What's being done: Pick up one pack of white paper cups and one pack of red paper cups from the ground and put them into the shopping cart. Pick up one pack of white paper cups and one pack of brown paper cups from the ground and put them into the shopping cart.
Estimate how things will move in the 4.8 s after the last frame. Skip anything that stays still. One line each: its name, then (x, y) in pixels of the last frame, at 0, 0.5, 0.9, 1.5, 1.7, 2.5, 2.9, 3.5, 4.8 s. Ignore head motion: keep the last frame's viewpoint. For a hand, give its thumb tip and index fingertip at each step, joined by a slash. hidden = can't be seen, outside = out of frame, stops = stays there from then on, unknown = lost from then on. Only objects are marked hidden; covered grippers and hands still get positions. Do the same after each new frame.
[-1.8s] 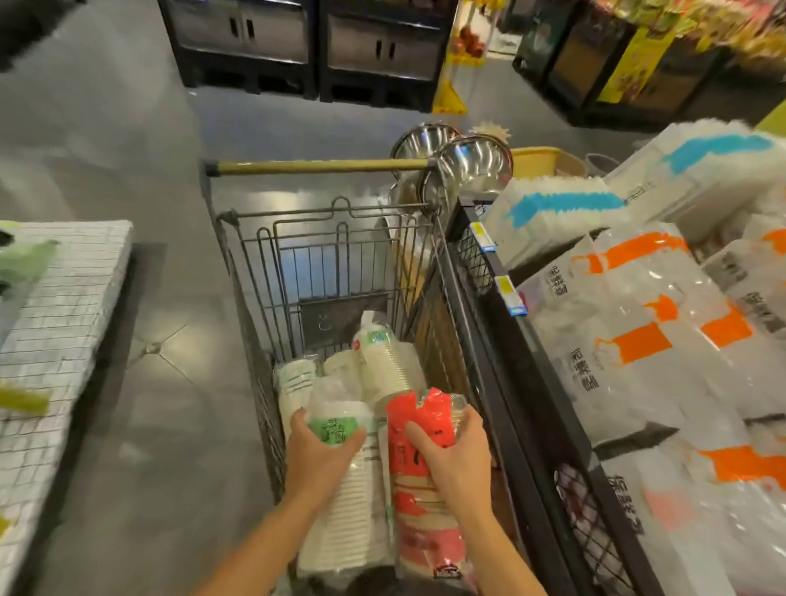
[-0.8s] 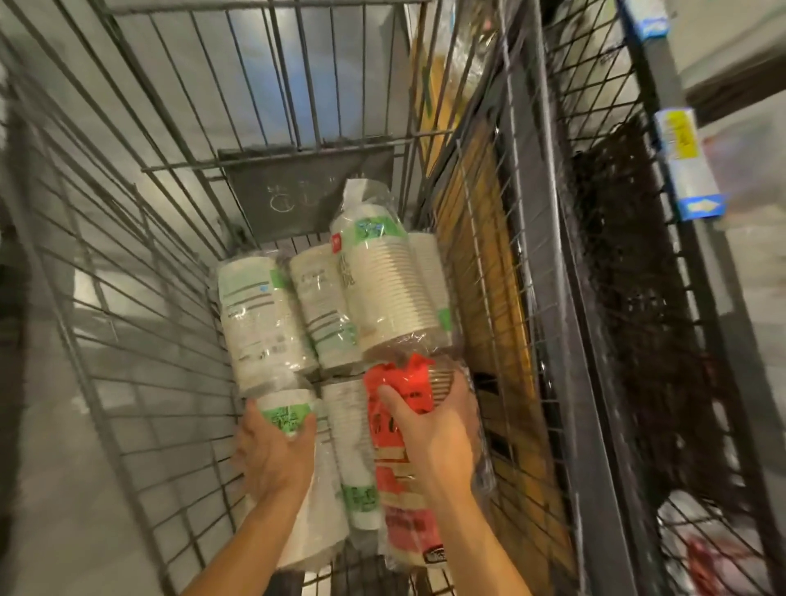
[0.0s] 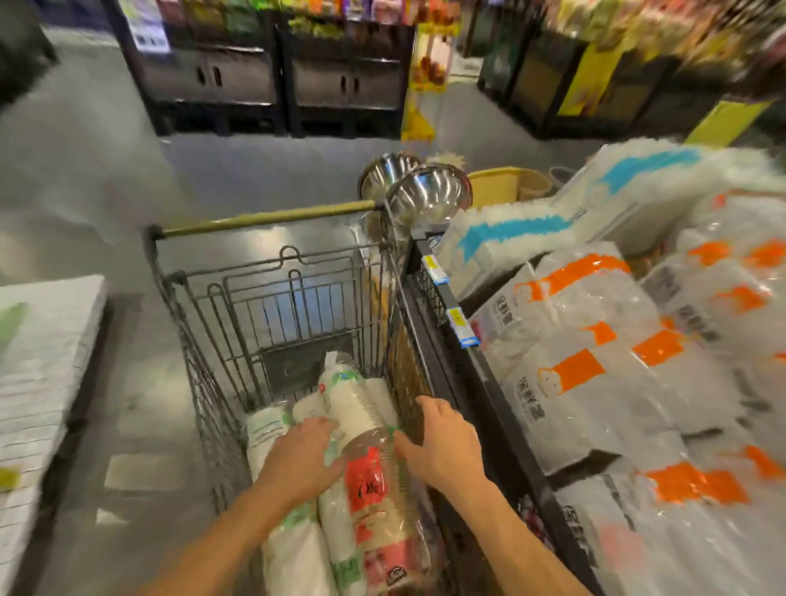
left hand: (359, 452)/(342, 418) (509, 513)/(528, 447) outside unknown
right hand: (393, 428)/(419, 398) (571, 556)/(619, 528) unknown

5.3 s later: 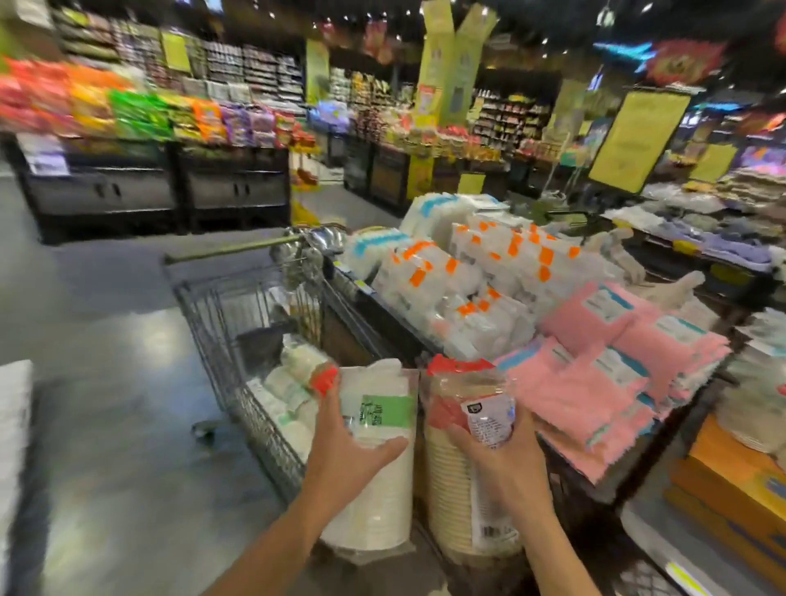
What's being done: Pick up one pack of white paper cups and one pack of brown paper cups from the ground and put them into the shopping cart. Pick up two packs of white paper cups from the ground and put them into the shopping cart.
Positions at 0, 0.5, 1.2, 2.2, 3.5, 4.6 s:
white paper cup pack with green label: (372, 457) (296, 403) (273, 361) (269, 394) hidden hidden
brown paper cup pack with red trim: (473, 457) (378, 367) (330, 355) (290, 348) hidden hidden
left hand: (412, 447)/(352, 371) (323, 371)/(268, 346) (289, 322)/(245, 320) (271, 356)/(240, 373) (488, 364)/(516, 361) unknown
right hand: (455, 436)/(492, 411) (358, 345)/(387, 321) (305, 327)/(330, 330) (267, 325)/(295, 324) (511, 397)/(534, 409) unknown

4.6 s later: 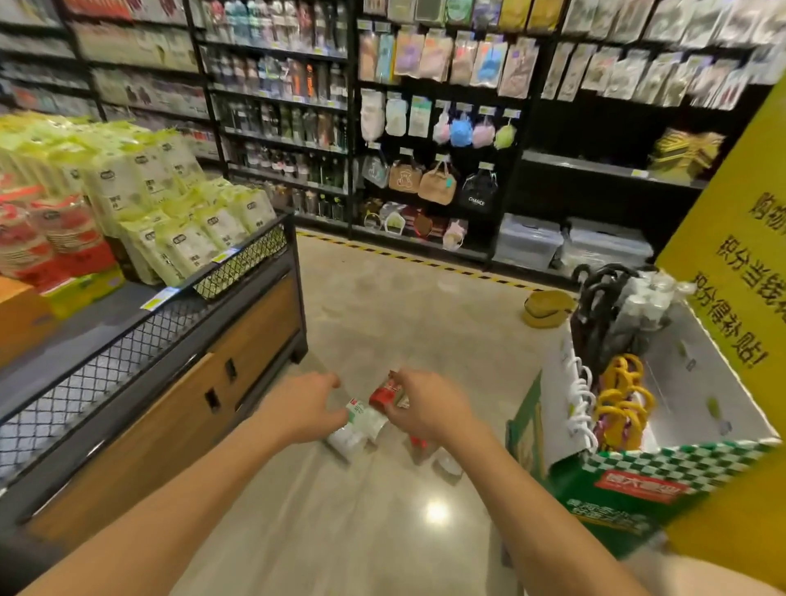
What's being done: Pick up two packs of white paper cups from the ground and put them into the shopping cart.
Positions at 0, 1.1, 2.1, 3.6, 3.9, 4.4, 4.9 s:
white paper cup pack with green label: (345, 440) (345, 440) (338, 422) outside outside hidden hidden
white paper cup pack with green label and red logo: (367, 420) (367, 420) (360, 399) outside outside outside hidden
left hand: (346, 407)/(340, 378) (332, 332)/(327, 339) (338, 400)/(307, 408) outside unknown
right hand: (383, 402)/(395, 389) (361, 330)/(366, 329) (344, 393)/(354, 381) outside outside unknown

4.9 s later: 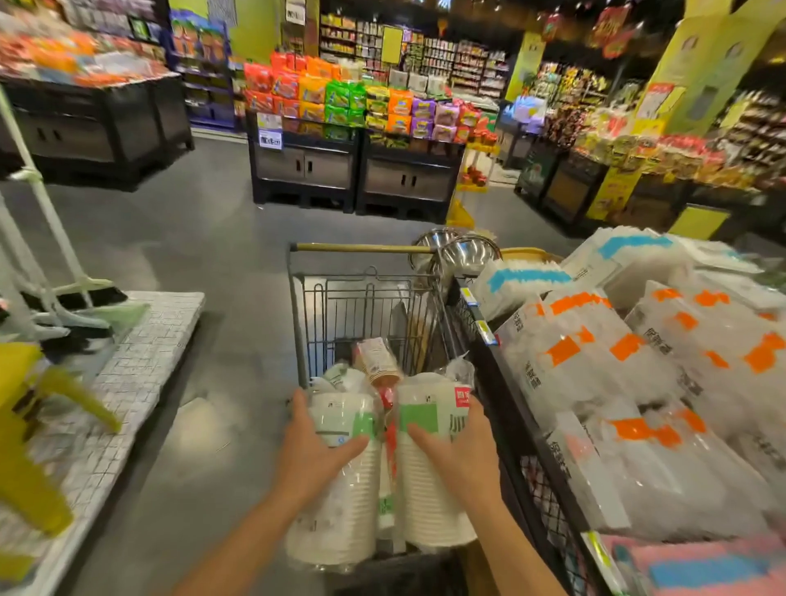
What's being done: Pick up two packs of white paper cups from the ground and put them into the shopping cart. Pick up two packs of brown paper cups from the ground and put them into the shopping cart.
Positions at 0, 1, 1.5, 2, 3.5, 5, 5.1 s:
white paper cup pack with green label: (336, 474) (347, 451) (339, 428) stops
white paper cup pack with green label and red logo: (435, 458) (388, 438) (391, 419) stops
left hand: (368, 442)/(306, 385) (354, 428)/(324, 430) unknown
right hand: (404, 428)/(456, 396) (373, 404)/(400, 389) unknown

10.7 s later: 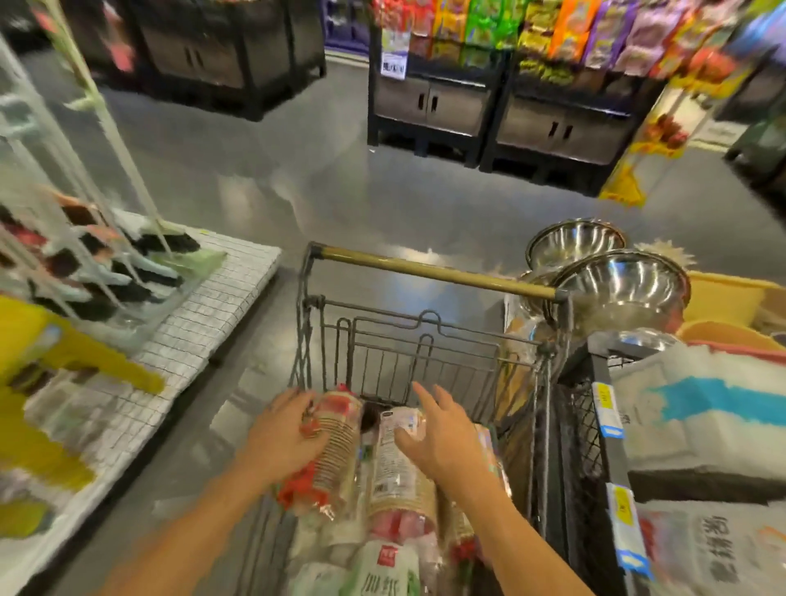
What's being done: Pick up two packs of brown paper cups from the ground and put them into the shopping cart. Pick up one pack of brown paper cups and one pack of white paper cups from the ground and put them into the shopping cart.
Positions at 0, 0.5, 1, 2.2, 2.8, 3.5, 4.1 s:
left hand: (333, 432)/(314, 386) outside unknown
right hand: (389, 422)/(410, 376) outside unknown

